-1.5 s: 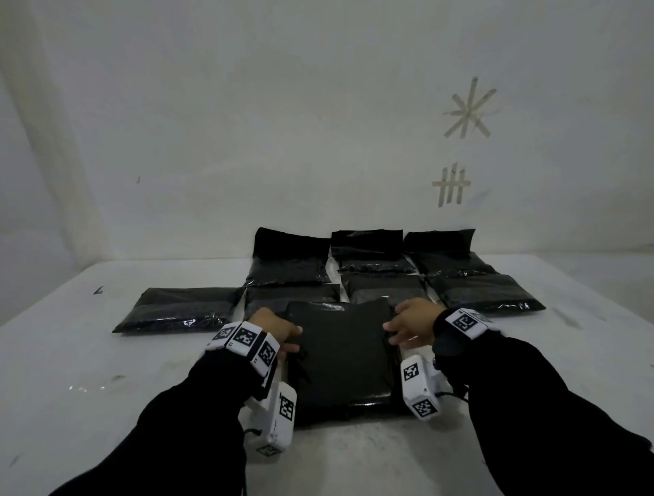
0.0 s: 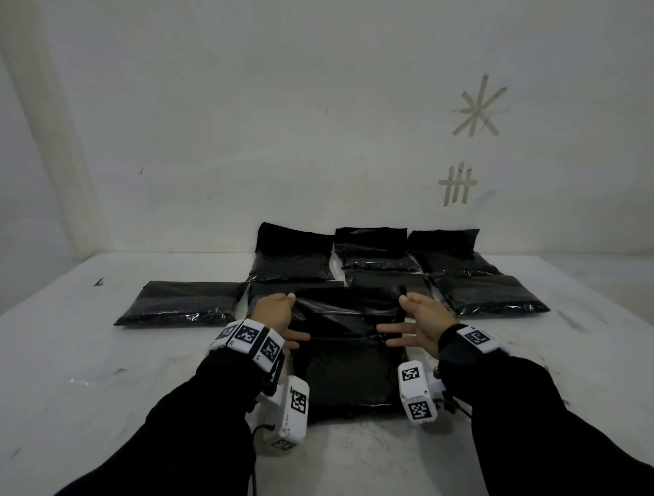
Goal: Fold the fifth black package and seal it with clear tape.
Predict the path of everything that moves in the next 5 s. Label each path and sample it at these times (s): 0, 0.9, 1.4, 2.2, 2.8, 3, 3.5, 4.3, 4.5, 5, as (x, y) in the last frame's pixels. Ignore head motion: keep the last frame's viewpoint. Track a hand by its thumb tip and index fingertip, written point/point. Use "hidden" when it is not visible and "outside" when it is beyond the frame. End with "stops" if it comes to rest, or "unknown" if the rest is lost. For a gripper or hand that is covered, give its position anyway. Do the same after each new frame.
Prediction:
black plastic package: (345, 356) (346, 355) (348, 355) (351, 359) (354, 372) (355, 375) (356, 389) (359, 397) stops
left hand: (294, 292)/(289, 293) (293, 288)/(301, 295) (294, 284)/(299, 291) (299, 300)/(307, 311) (304, 308)/(310, 321) (306, 318)/(311, 324) (305, 342)/(302, 352) (297, 394)/(309, 382) (298, 398)/(302, 382) (299, 414)/(302, 400)
right hand: (397, 298)/(393, 305) (399, 294)/(391, 305) (405, 296)/(400, 305) (408, 301)/(400, 311) (404, 330)/(404, 332) (405, 342)/(407, 338) (409, 362)/(406, 359) (424, 384)/(417, 378) (424, 383)/(419, 379) (414, 402)/(415, 389)

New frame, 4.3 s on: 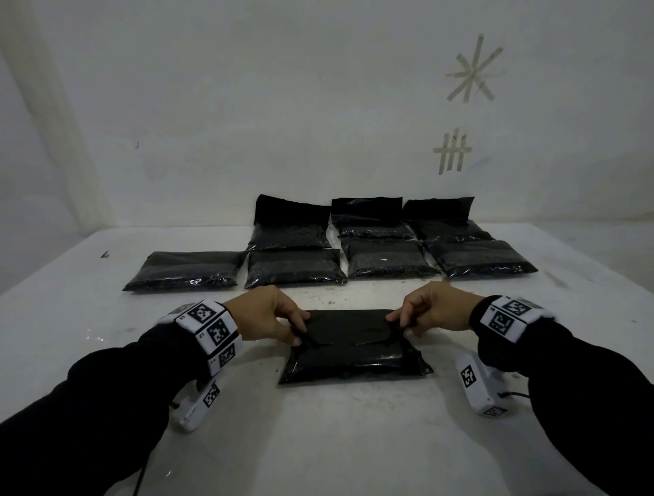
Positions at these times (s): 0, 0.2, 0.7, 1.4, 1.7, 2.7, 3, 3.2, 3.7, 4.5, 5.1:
black plastic package: (353, 347) (352, 346) (353, 348) (347, 333) (346, 333) (345, 334) (346, 334) (346, 334) (344, 334) (330, 330) (311, 324)
left hand: (295, 345)/(306, 334) (296, 348)/(299, 333) (297, 360)/(300, 348) (300, 344)/(298, 332) (299, 343)/(299, 331) (304, 342)/(340, 322) (319, 353)/(337, 329) (316, 354)/(340, 323) (318, 353)/(344, 331) (284, 315)/(295, 290) (200, 316)/(220, 302)
right hand: (414, 336)/(406, 329) (413, 334)/(408, 330) (403, 350)/(404, 338) (394, 338)/(393, 333) (390, 342)/(392, 336) (382, 347)/(362, 326) (379, 347)/(362, 324) (382, 347)/(354, 322) (371, 346)/(349, 332) (351, 345)/(329, 331) (334, 337)/(313, 325)

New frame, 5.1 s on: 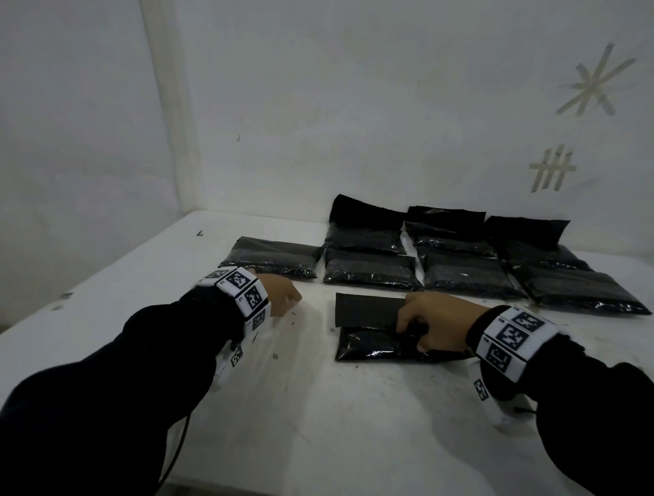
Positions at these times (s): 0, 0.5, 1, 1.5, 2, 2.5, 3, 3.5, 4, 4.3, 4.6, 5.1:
strip of clear tape: hidden hidden (280, 354) (327, 286) (403, 293) (410, 302) (401, 310) (403, 316) (402, 322) (402, 323) (399, 326) (396, 328)
left hand: (287, 301)/(302, 292) (299, 319)/(313, 312) (306, 298)/(310, 301) (352, 235)/(356, 234) (384, 220)/(388, 214) (363, 257)/(356, 253) (354, 283)/(351, 289) (353, 296)/(348, 301) (350, 313)/(347, 308) (350, 316)/(341, 299) (351, 322)/(339, 299) (350, 327)/(338, 302)
right hand: (414, 345)/(392, 329) (416, 345)/(394, 330) (415, 339)/(392, 329) (421, 336)/(393, 334) (440, 312)/(420, 324) (451, 330)/(451, 334) (453, 315)/(453, 319) (458, 319)/(455, 326) (452, 325)/(459, 332) (452, 330)/(465, 336) (451, 335)/(468, 338) (447, 335)/(461, 336)

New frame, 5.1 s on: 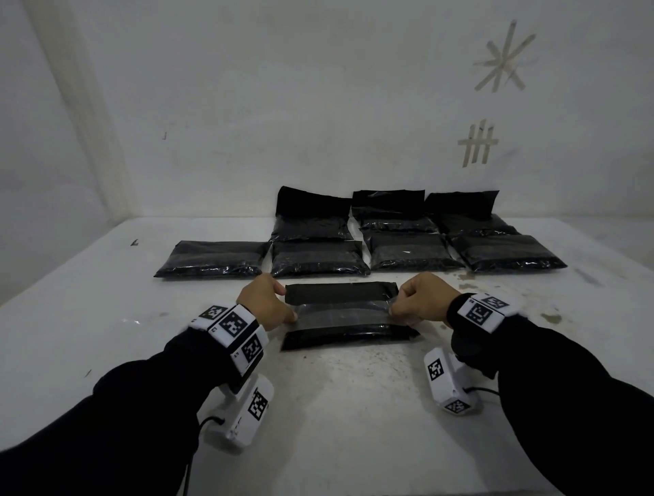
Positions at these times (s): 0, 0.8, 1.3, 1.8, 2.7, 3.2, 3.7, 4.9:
left hand: (298, 318)/(282, 295) (293, 304)/(280, 294) (290, 305)/(289, 302) (286, 313)/(292, 309) (306, 325)/(299, 319) (331, 355)/(302, 304) (334, 361)/(298, 307) (344, 370)/(300, 306)
right hand: (391, 312)/(402, 311) (384, 303)/(402, 313) (382, 306)/(405, 314) (392, 311)/(406, 318) (401, 325)/(386, 324) (397, 359)/(390, 308) (378, 359)/(395, 312) (375, 364)/(393, 312)

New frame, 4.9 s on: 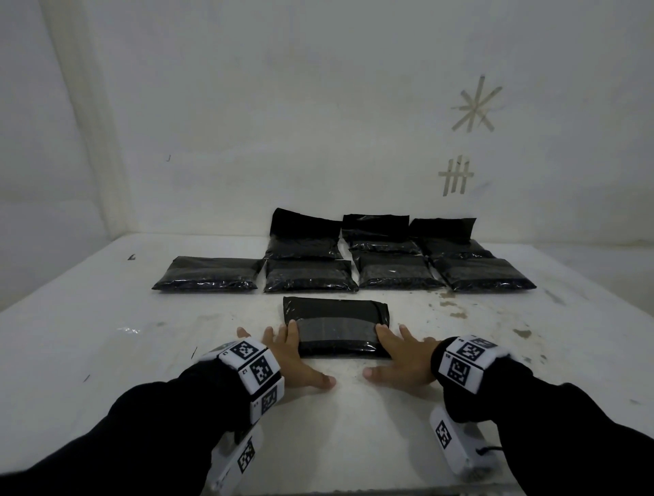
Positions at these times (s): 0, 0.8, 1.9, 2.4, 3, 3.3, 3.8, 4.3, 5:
left hand: (333, 377)/(293, 318) (340, 367)/(295, 314) (359, 384)/(326, 314) (356, 390)/(329, 313) (352, 392)/(329, 316) (352, 386)/(329, 316) (345, 380)/(324, 315) (341, 377)/(317, 316) (340, 379)/(311, 314)
right hand: (362, 371)/(379, 324) (350, 354)/(366, 323) (349, 363)/(343, 312) (347, 370)/(332, 316) (341, 387)/(331, 318) (338, 384)/(331, 320) (356, 366)/(346, 316) (357, 368)/(347, 318) (359, 360)/(357, 310)

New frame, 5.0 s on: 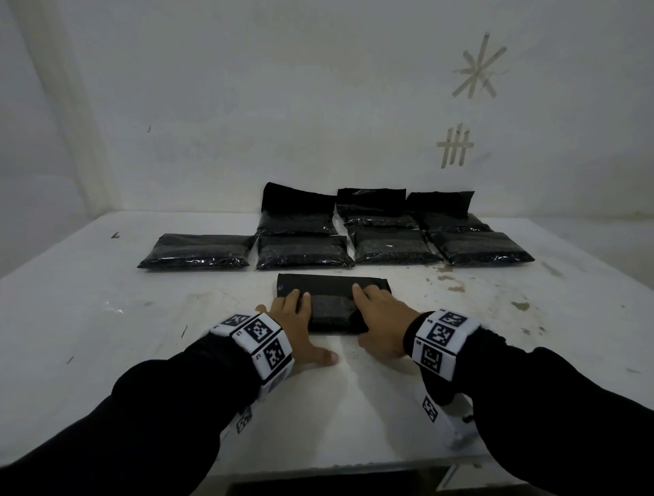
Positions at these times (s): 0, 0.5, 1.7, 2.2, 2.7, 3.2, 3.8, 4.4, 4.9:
left hand: (337, 355)/(306, 290) (333, 349)/(300, 291) (323, 342)/(290, 286) (320, 339)/(288, 287) (317, 339)/(284, 288) (316, 344)/(284, 291) (327, 342)/(301, 290) (348, 340)/(319, 288) (351, 352)/(326, 286)
right hand: (356, 335)/(354, 285) (357, 337)/(355, 292) (344, 341)/(363, 290) (342, 345)/(368, 291) (354, 342)/(377, 291) (349, 336)/(374, 294) (340, 333)/(350, 292) (342, 334)/(334, 283) (342, 338)/(331, 289)

